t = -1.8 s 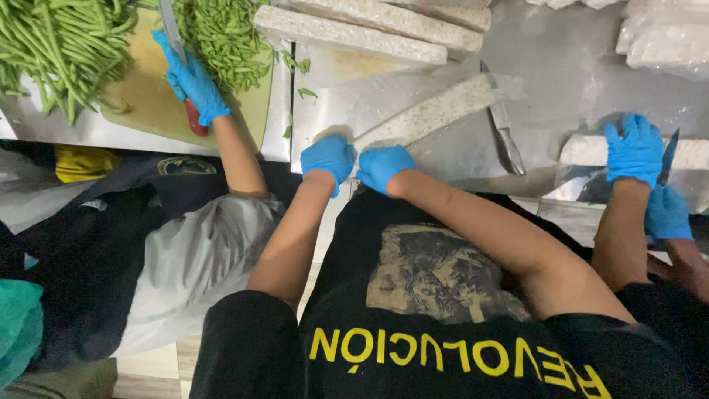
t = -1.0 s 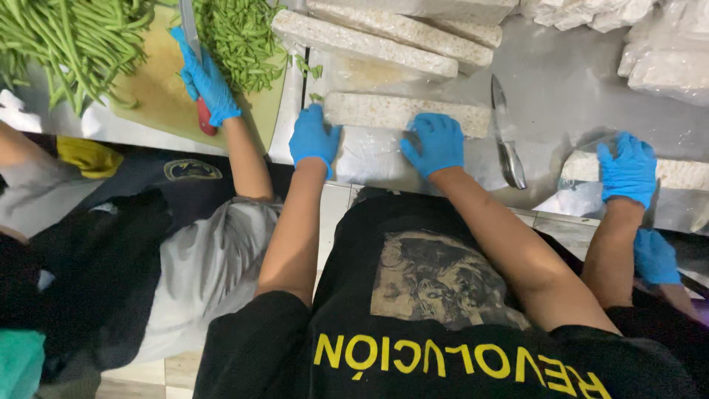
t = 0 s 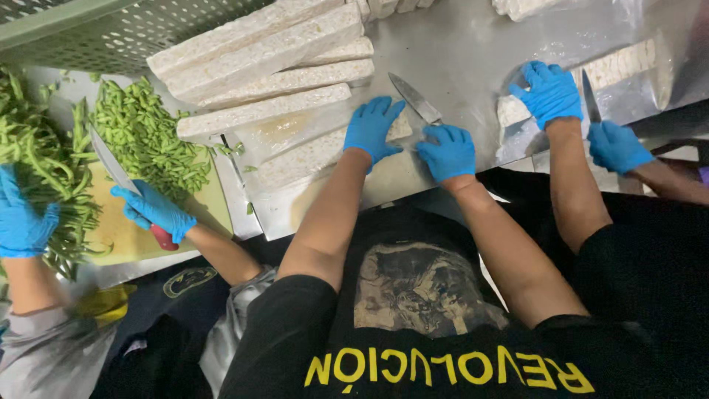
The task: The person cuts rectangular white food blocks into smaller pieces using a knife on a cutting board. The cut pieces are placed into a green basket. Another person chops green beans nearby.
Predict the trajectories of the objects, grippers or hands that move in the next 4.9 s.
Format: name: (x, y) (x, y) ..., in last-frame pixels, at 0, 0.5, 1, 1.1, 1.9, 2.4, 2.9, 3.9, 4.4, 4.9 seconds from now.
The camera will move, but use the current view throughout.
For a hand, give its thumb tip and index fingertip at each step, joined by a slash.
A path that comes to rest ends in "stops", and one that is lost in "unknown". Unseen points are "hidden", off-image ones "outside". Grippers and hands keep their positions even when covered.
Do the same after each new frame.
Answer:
steel kitchen knife: (432, 119) (436, 125) (425, 161) (423, 156) (425, 156) (424, 159) (427, 155) (417, 140) (410, 148) (404, 156)
left hand: (400, 152)/(401, 103) (405, 149)/(388, 99) (404, 141)/(387, 104) (400, 141)/(393, 114) (401, 141)/(396, 117) (403, 143)/(397, 113) (403, 143)/(397, 114) (393, 135)/(389, 121) (390, 136)/(388, 121) (379, 137)/(377, 123)
right hand: (422, 152)/(418, 147) (439, 140)/(444, 128) (426, 170)/(433, 168) (426, 169)/(431, 167) (429, 174)/(435, 170) (429, 174)/(434, 169) (431, 172)/(437, 169) (423, 159)/(426, 151) (419, 166)/(421, 161) (410, 173)/(415, 166)

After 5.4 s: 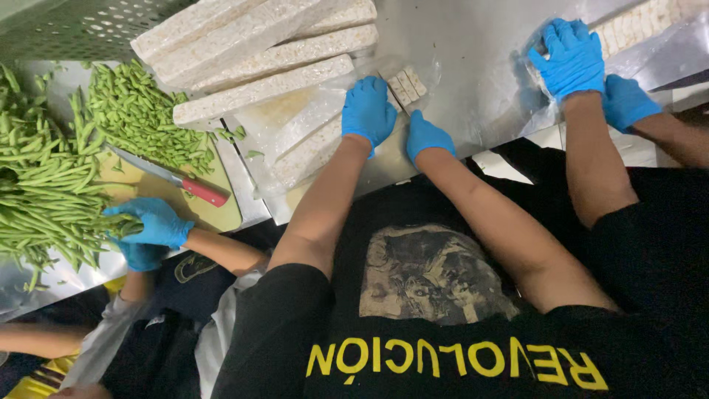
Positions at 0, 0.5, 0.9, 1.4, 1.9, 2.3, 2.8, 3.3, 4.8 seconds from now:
white tempeh block: (349, 129) (349, 127) (351, 125) (358, 120) (358, 116) (359, 117) (360, 116) (367, 109) (374, 106)
steel kitchen knife: (407, 114) (408, 129) (400, 121) (405, 126) (399, 113) (390, 125) (387, 129) (393, 130) (381, 133)
clear plastic wrapper: (328, 122) (323, 121) (324, 123) (327, 117) (322, 118) (319, 122) (354, 114) (367, 107) (374, 108)
left hand: (387, 106)/(382, 89) (375, 114)/(378, 99) (376, 111)/(375, 94) (377, 110)/(375, 95) (368, 112)/(366, 96) (365, 116)/(364, 102) (358, 118)/(357, 107) (362, 121)/(359, 107) (352, 126)/(351, 113)
right hand: (417, 133)/(419, 123) (418, 147)/(420, 138) (410, 136)/(412, 127) (416, 145)/(417, 135) (408, 133)/(408, 121) (401, 142)/(403, 135) (397, 148)/(398, 140) (405, 147)/(406, 138) (394, 157)/(393, 144)

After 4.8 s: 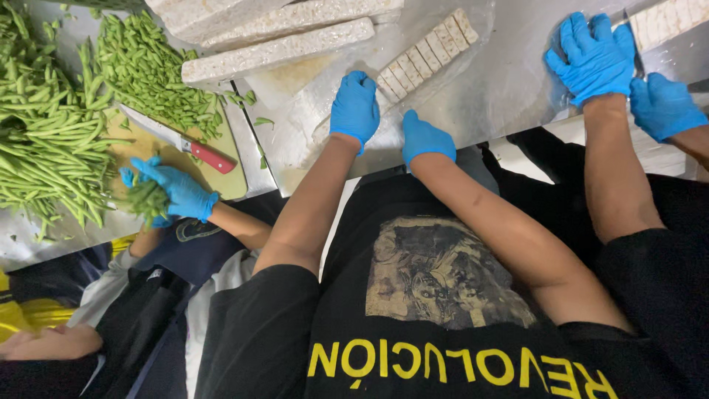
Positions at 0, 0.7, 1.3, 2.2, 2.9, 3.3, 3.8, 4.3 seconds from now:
white tempeh block: (397, 80) (414, 68) (422, 64) (427, 61) (431, 60) (443, 50) (441, 56) (442, 46)
steel kitchen knife: (401, 111) (409, 113) (408, 113) (407, 116) (404, 124) (413, 114) (415, 119) (403, 120)
clear plastic wrapper: (397, 82) (414, 74) (422, 70) (427, 69) (431, 68) (443, 59) (442, 66) (443, 57)
left hand: (371, 100)/(371, 86) (380, 103)/(376, 88) (381, 104)/(376, 87) (377, 113)/(373, 96) (379, 120)/(375, 101) (384, 108)/(380, 93) (387, 107)/(385, 96) (377, 117)/(374, 100)
right hand: (413, 138)/(414, 123) (421, 126)/(421, 118) (420, 132)/(421, 125) (421, 136)/(421, 127) (418, 147)/(419, 138) (427, 132)/(428, 124) (427, 140)/(429, 126) (420, 143)/(419, 134)

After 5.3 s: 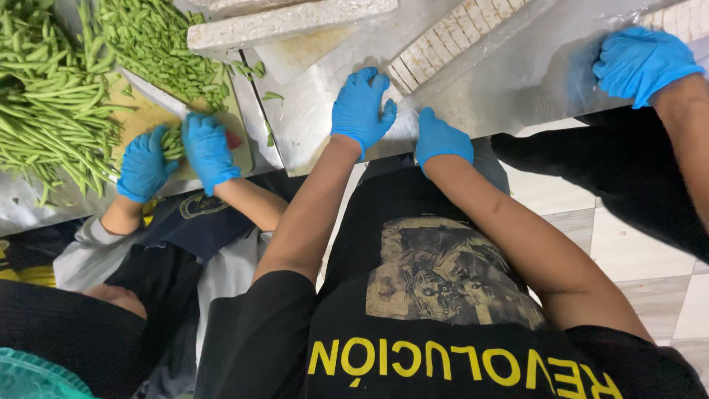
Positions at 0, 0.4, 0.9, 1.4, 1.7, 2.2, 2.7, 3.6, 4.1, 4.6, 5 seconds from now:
white tempeh block: (456, 33) (456, 32) (452, 37) (454, 35) (466, 27) (419, 72) (416, 77) outside hidden hidden hidden
steel kitchen knife: (413, 110) (408, 108) (404, 106) (399, 111) (401, 109) (425, 48) (369, 43) stops
clear plastic wrapper: (456, 44) (456, 42) (452, 47) (454, 44) (465, 36) (423, 81) (420, 86) outside hidden hidden hidden
left hand: (390, 105)/(382, 84) (381, 101)/(372, 92) (384, 106)/(368, 93) (380, 113)/(367, 96) (389, 120)/(356, 74) (338, 145)/(336, 117) (344, 134)/(338, 138) outside unknown
right hand: (427, 139)/(429, 124) (424, 138)/(426, 121) (420, 132)/(420, 116) (415, 137)/(417, 129) (416, 135)/(417, 126) (450, 63)/(439, 51) outside outside unknown

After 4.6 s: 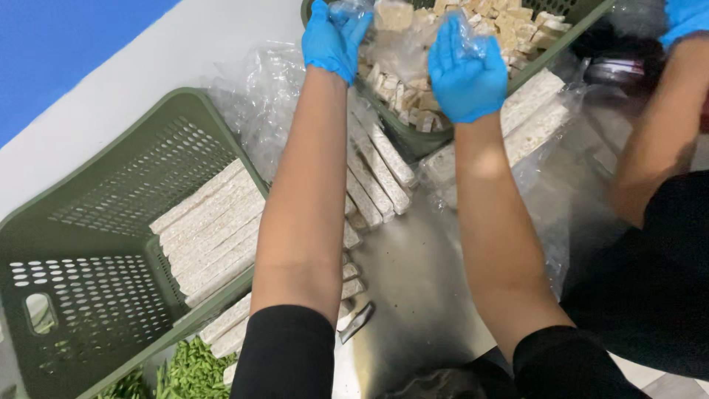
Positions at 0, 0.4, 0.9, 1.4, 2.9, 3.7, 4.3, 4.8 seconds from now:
white tempeh block: (408, 44) (423, 84) (423, 84) hidden hidden hidden hidden hidden
clear plastic wrapper: (404, 39) (412, 29) (439, 299) (318, 281) hidden hidden hidden hidden
white tempeh block: (246, 331) (246, 331) (246, 331) (246, 331) (246, 331) (349, 384) stops
right hand: (485, 26)/(461, 8) (520, 35)/(530, 10) (435, 317)/(426, 305) (436, 327)/(426, 314) unknown

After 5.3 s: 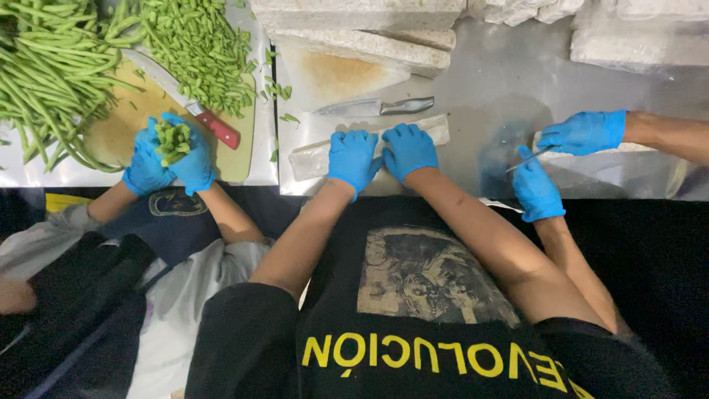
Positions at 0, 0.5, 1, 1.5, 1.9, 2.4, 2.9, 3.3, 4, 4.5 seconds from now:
white tempeh block: (371, 146) (373, 146) (372, 148) (358, 148) (377, 152) (416, 129) (415, 134) (417, 134) (400, 160) (386, 167)
clear plastic wrapper: (372, 149) (375, 149) (376, 150) (368, 152) (377, 159) (397, 147) (401, 154) (408, 155) (392, 167) (382, 161)
left hand: (381, 160)/(374, 139) (383, 162)/(379, 140) (385, 163)/(368, 156) (359, 168)/(352, 151) (375, 172)/(372, 168) (340, 149)/(331, 137) (384, 141)/(381, 129) (373, 126)/(371, 123) (434, 153)/(441, 136) (457, 147)/(460, 140)
right hand: (385, 153)/(385, 142) (388, 152)/(388, 142) (398, 164)/(406, 157) (426, 152)/(435, 146) (382, 173)/(388, 167) (413, 157)/(428, 158) (408, 174)/(416, 174) (446, 173)/(448, 169) (453, 168)/(486, 153) (448, 164)/(470, 161)

